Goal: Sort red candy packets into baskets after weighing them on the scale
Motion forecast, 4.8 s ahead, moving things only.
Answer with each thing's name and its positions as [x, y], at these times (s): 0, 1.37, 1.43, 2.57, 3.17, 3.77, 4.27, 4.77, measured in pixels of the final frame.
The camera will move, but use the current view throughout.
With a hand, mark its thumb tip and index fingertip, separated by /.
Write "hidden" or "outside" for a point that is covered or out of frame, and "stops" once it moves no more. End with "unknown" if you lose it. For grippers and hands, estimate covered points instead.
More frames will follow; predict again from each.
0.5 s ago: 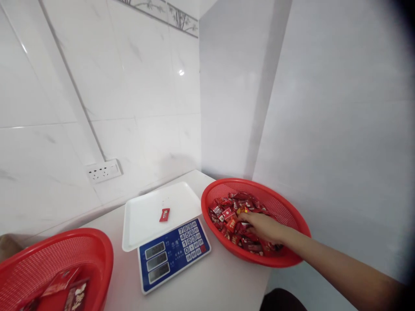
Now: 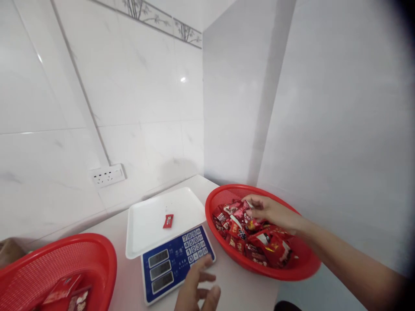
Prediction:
red candy packet with white lettering: [248, 206] [180, 206] stops
red candy packet with white circles: hidden [185, 258] [184, 252] [170, 220] stops
large red and gold candy packet: hidden hidden hidden [246, 221] [246, 221] [243, 214] [215, 246] [163, 245]
left hand: [212, 272]/[204, 247] [182, 253]/[181, 247] [178, 250]/[176, 242] [172, 246]/[166, 234] [174, 248]/[170, 239] [177, 249]/[175, 243] [192, 264]/[189, 241] [166, 241]/[161, 230]
right hand: [246, 213]/[242, 209] [181, 243]/[195, 251] [181, 241]/[196, 246] unknown

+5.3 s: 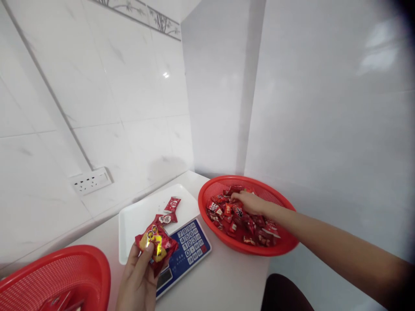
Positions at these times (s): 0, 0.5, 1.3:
left hand: [156, 241]/[152, 235] [156, 241]/[150, 229] [155, 241]/[148, 228]

